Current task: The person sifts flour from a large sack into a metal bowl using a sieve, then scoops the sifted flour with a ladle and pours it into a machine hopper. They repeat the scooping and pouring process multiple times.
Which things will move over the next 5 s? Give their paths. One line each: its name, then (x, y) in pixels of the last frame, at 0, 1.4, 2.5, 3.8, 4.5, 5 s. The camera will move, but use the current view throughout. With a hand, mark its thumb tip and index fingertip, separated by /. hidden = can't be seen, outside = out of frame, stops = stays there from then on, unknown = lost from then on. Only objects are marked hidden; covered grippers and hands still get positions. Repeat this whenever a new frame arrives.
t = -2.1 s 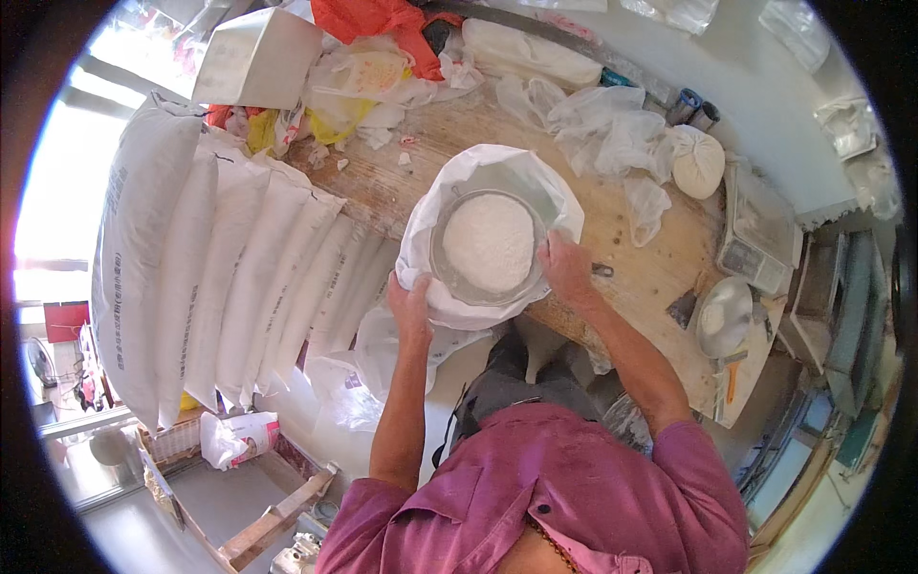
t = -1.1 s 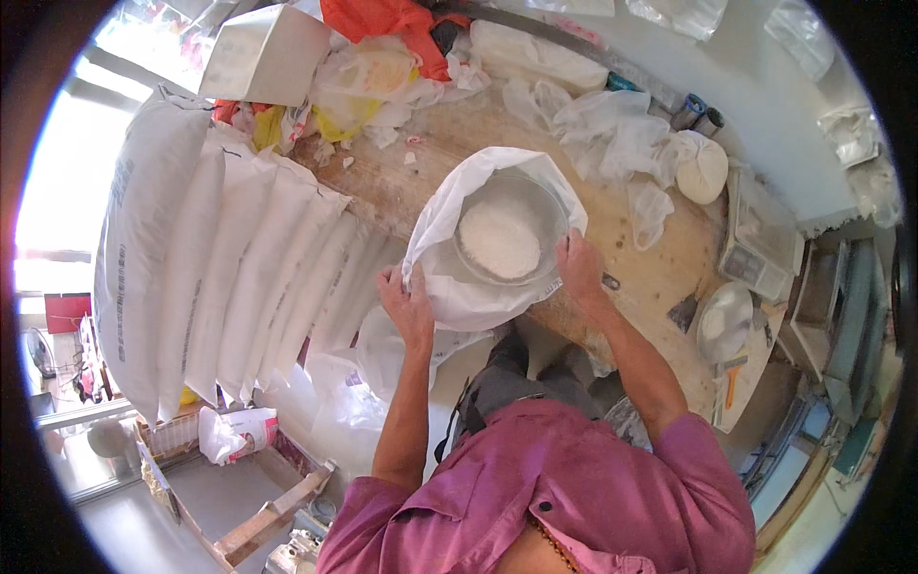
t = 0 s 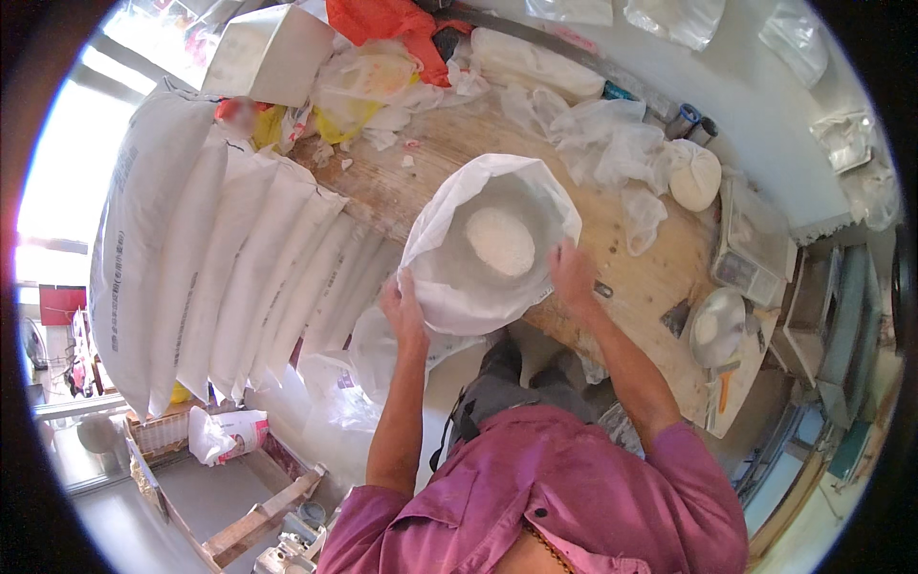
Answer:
round metal sieve: (505, 234) (487, 260) (494, 266) (494, 256) stops
left hand: (404, 272)/(412, 271) (405, 274)/(417, 271) (446, 282)/(434, 264) stops
right hand: (549, 248)/(559, 248) (549, 255)/(558, 256) (491, 282)/(484, 258) (496, 241)/(493, 229) (501, 264)/(497, 261) (502, 250)/(502, 246)

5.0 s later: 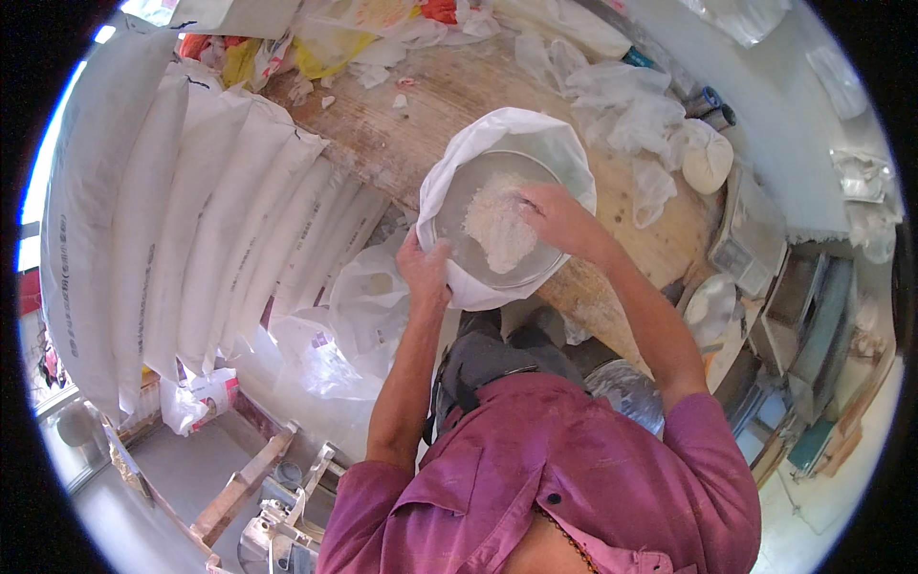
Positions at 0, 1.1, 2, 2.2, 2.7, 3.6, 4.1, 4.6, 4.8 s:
round metal sieve: (499, 221) (509, 206) (502, 216) (501, 215) (500, 212) (500, 205) (495, 201) (498, 209) (496, 213)
left hand: (446, 245)/(438, 221) (411, 225)/(419, 219) (446, 240)/(443, 217) (446, 240)/(441, 214) (444, 236)/(441, 212) (447, 234)/(445, 211) (440, 217)/(435, 203) (418, 204)/(427, 199) (416, 207)/(424, 201)
right hand: (521, 214)/(519, 209) (559, 220)/(565, 227) (487, 216)/(483, 213) (512, 205)/(508, 201) (513, 227)/(512, 223) (507, 218)/(500, 203) (559, 202)/(569, 205) (567, 204)/(575, 208) (561, 209)/(571, 212)

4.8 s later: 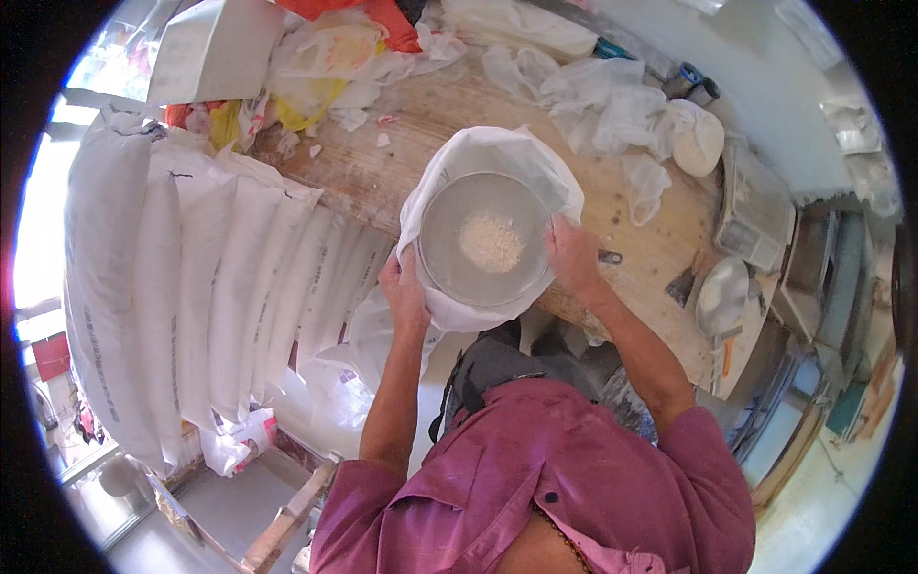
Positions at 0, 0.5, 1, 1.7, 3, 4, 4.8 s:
left hand: (408, 248)/(415, 241) (406, 253)/(412, 246) (441, 272)/(437, 256) (447, 271)/(444, 252) (444, 271)/(436, 251) (443, 266)/(440, 248) (414, 258)/(411, 252)
right hand: (550, 225)/(560, 226) (551, 226)/(561, 229) (546, 232)/(547, 209) (486, 238)/(489, 233) (510, 263)/(512, 254) (494, 240)/(485, 226) (535, 249)/(545, 255)

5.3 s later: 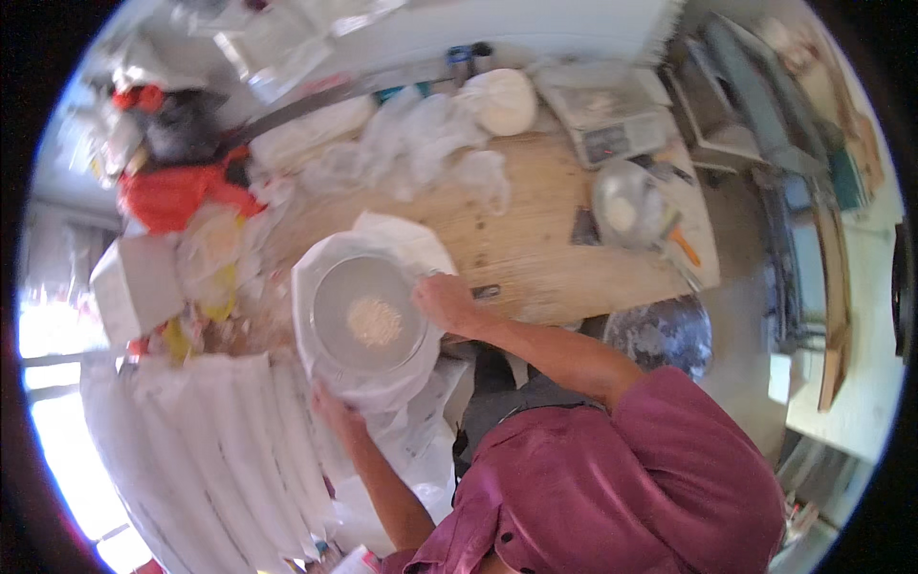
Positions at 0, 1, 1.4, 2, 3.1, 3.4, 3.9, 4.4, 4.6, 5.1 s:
round metal sieve: (367, 314) (628, 201) (552, 118) hidden hidden hidden hidden hidden hidden hidden
thin translucent plastic bag: hidden hidden hidden hidden (375, 111) (429, 105) (419, 145) (450, 166) (445, 179) (446, 212)
left hand: (320, 377)/(322, 367) (331, 427)/(321, 421) (353, 442)/(342, 439) (365, 469)/(358, 464) (302, 406)/(301, 398) (355, 272)/(353, 266) (412, 144)/(404, 147) (389, 166)/(397, 162) (387, 181)/(395, 177) (393, 220)/(401, 219)
right hand: (420, 291)/(432, 294) (675, 221)/(678, 213) (614, 182)/(601, 167) (110, 287)/(110, 287) (388, 90)/(387, 92) (439, 81)/(429, 85) (448, 147)/(445, 157) (507, 145)/(496, 149) (520, 135)/(515, 137) (470, 207)/(478, 204)

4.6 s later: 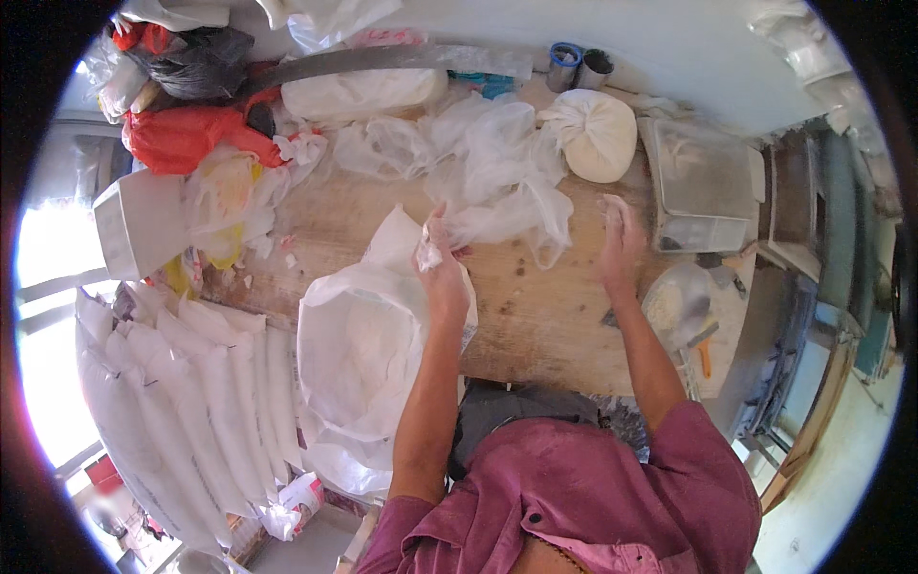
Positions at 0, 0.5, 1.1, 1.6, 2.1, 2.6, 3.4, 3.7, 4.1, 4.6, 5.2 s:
thin translucent plastic bag: (505, 215) (493, 238) (527, 265) (530, 273) (514, 304) stops
thin translucent plastic bag: hidden (498, 150) (498, 150) (491, 163) (531, 194) (548, 203) (617, 297) (593, 309) (557, 309) (596, 284) (591, 263)
thin translucent plastic bag: hidden hidden hidden hidden (476, 126) (476, 126) (476, 126) (476, 126) (476, 126) (477, 120) (420, 102)
left hand: (436, 220)/(446, 207) (430, 270)/(440, 264) (480, 308)/(467, 307) (492, 302)/(490, 269) (555, 247)/(518, 215) (460, 224)/(466, 219) (552, 259)/(562, 246) (524, 257)/(531, 245) (471, 337)/(479, 315) (470, 159)/(463, 140) (361, 102)/(364, 101)
right hand: (611, 207)/(604, 200) (522, 246)/(531, 242) (578, 269)/(578, 258) (514, 144)/(522, 140) (580, 217)/(579, 230) (644, 201)/(639, 213) (679, 263)/(673, 267) (672, 284)/(676, 284) (563, 291)/(565, 278) (585, 321)/(584, 310) (507, 286)/(497, 270)

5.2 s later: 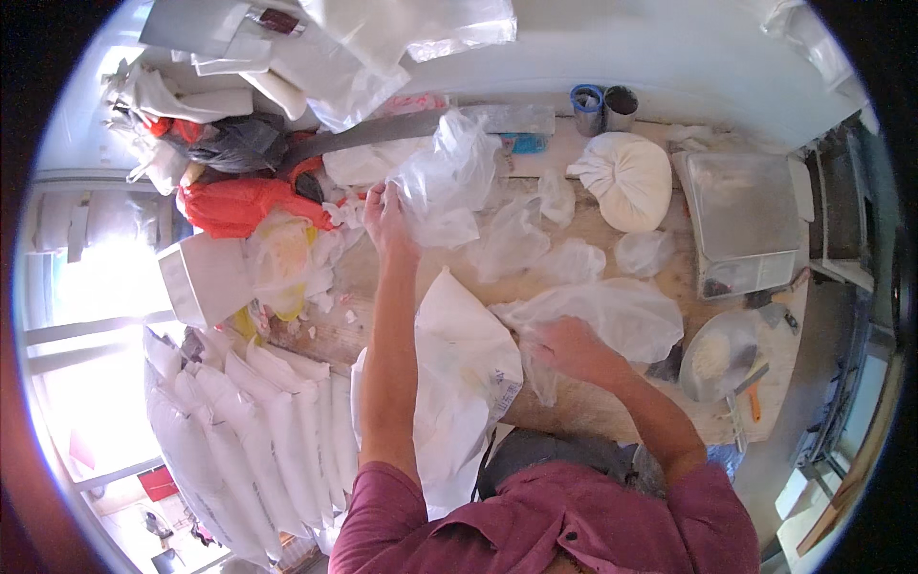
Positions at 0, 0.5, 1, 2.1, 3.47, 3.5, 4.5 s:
bowl-shaped metal ladle: (720, 356) (720, 356) (720, 356) (720, 356) (705, 339) (693, 340) (700, 345)
thin translucent plastic bag: (445, 179) (511, 292) (613, 436) (643, 393) (651, 382) (640, 367) (542, 149)
left hand: (390, 184)/(393, 183) (455, 289)/(457, 271) (581, 389)/(592, 372) (649, 357)/(650, 342) (612, 377)/(625, 311) (603, 362)/(611, 292) (385, 336)/(369, 315)
right hand: (544, 349)/(536, 333) (555, 261)/(549, 235) (627, 471)/(633, 435) (684, 383)/(674, 382) (692, 375)/(687, 377) (687, 373)/(682, 374) (698, 412)/(707, 399)

